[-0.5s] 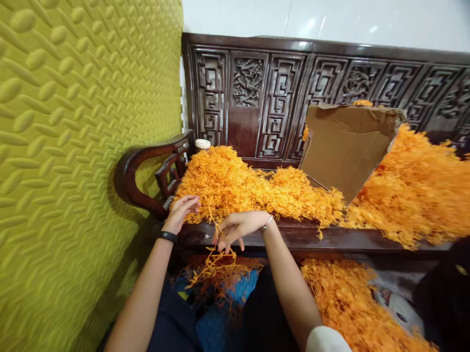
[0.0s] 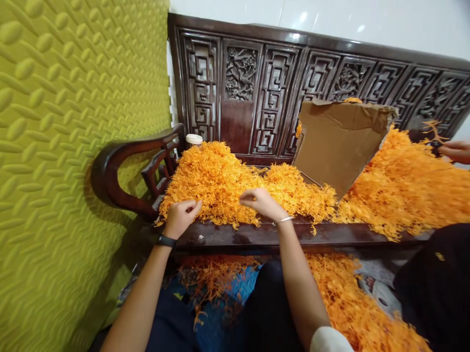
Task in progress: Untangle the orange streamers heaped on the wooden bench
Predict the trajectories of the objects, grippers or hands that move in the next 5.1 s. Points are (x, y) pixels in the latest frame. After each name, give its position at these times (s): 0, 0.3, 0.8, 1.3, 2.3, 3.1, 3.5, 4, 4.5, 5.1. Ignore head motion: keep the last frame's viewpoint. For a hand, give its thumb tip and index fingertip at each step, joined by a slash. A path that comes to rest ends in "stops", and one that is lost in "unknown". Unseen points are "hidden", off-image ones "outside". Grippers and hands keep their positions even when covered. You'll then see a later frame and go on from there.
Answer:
leafy orange streamer bunch: hidden hidden hidden (294, 172) (303, 132) (330, 97) (310, 118) (310, 116) (320, 102) (332, 81)
left hand: (201, 204)/(193, 218) (210, 210)/(206, 220) (252, 197)/(249, 183) (265, 210)/(272, 206) (279, 225)/(283, 200) (287, 226)/(283, 199) (302, 194)/(295, 173) (309, 169)/(305, 150) (302, 170)/(289, 154) (295, 177)/(276, 167)
right hand: (238, 205)/(237, 205) (272, 197)/(272, 187) (281, 191)/(277, 185) (295, 163)/(293, 165) (312, 114)/(316, 117) (353, 62)/(358, 65) (325, 91)/(328, 94) (320, 87)/(331, 95) (347, 61)/(356, 68) (387, 14)/(394, 12)

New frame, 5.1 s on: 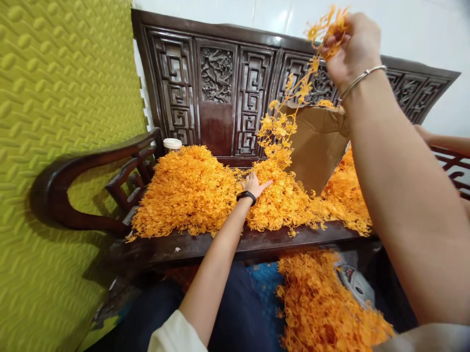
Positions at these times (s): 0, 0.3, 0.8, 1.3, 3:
leafy orange streamer bunch: (297, 88) (289, 108) (274, 137) (266, 150) (312, 144)
left hand: (272, 180)/(256, 170) (260, 185)/(254, 173) (197, 293)/(187, 299) (198, 310)/(195, 307) (223, 258)/(225, 260)
right hand: (342, 24)/(345, 24) (321, 56)/(322, 52) (307, 107)/(300, 109) (295, 145)/(290, 149) (340, 142)/(340, 143)

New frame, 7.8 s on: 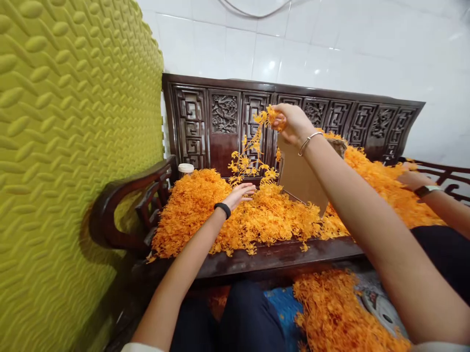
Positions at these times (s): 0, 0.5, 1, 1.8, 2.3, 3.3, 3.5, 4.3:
leafy orange streamer bunch: (256, 139) (220, 156) (192, 173) (175, 173) (172, 244) (202, 286) (200, 292) (190, 295)
left hand: (254, 187)/(254, 185) (195, 176)/(218, 179) (157, 162)/(165, 157) (168, 161)/(179, 149) (178, 215)/(188, 198) (209, 264)/(214, 252) (209, 251)/(214, 251) (198, 252)/(205, 247)

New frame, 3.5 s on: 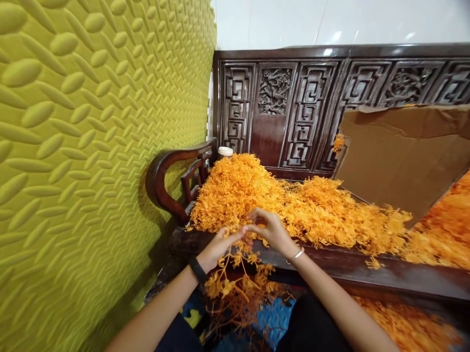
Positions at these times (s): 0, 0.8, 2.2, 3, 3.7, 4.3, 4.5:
leafy orange streamer bunch: (234, 269) (223, 268) (223, 276) (225, 271) (222, 272) (219, 274) (216, 275)
left hand: (247, 230)/(250, 233) (234, 228)/(241, 225) (251, 245)/(247, 252) (253, 246)/(249, 252) (245, 237)/(244, 237) (238, 233)/(242, 235) (238, 234)/(241, 239)
right hand: (243, 225)/(248, 222) (251, 223)/(253, 226) (288, 202)/(282, 195) (241, 214)/(254, 188) (255, 215)/(263, 188) (261, 195)/(254, 179) (247, 206)/(240, 204)

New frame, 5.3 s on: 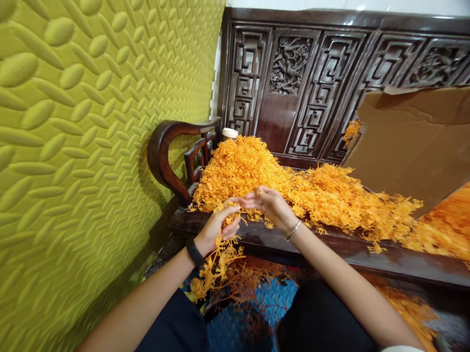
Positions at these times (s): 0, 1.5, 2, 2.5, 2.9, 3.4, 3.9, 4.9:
leafy orange streamer bunch: (219, 254) (227, 257) (231, 257) (237, 268) (227, 253) (227, 254) (225, 252) (236, 264)
left hand: (241, 208)/(244, 211) (250, 220)/(260, 232) (246, 214)/(254, 222) (253, 229)/(261, 239) (245, 219)/(250, 231) (248, 210)/(250, 224) (243, 200)/(242, 210) (259, 217)/(258, 231)
right hand: (257, 189)/(259, 194) (247, 203)/(251, 204) (253, 185)/(256, 193) (280, 159)/(281, 167) (252, 184)/(248, 187) (248, 187)/(253, 193) (246, 177)/(250, 183) (260, 180)/(252, 180)

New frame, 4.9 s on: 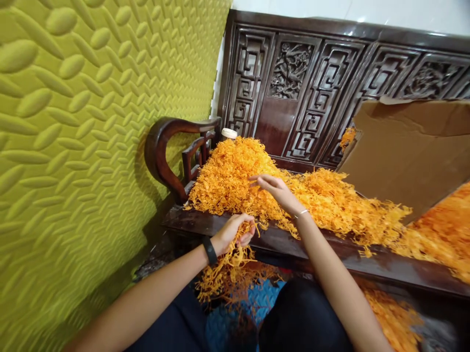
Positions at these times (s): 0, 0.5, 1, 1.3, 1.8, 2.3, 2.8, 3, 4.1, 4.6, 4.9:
leafy orange streamer bunch: (229, 264) (228, 264) (232, 274) (223, 257) (221, 242) (216, 248) (218, 255) (220, 268) (219, 257) (220, 259) (216, 266)
left hand: (254, 218)/(252, 232) (253, 206)/(251, 221) (259, 223)/(257, 240) (243, 207)/(251, 220) (229, 202)/(239, 200) (235, 204)/(243, 199) (245, 204)/(245, 215) (244, 212)/(244, 225) (242, 207)/(242, 222) (242, 198)/(236, 212) (239, 207)/(233, 222)
right hand: (257, 181)/(249, 181) (246, 185)/(252, 190) (275, 155)/(274, 159) (262, 172)/(263, 171) (237, 204)/(245, 203) (241, 205)/(246, 205) (250, 194)/(256, 197) (278, 179)/(280, 181) (245, 198)/(245, 204) (245, 184)/(247, 189) (274, 165)/(273, 167)

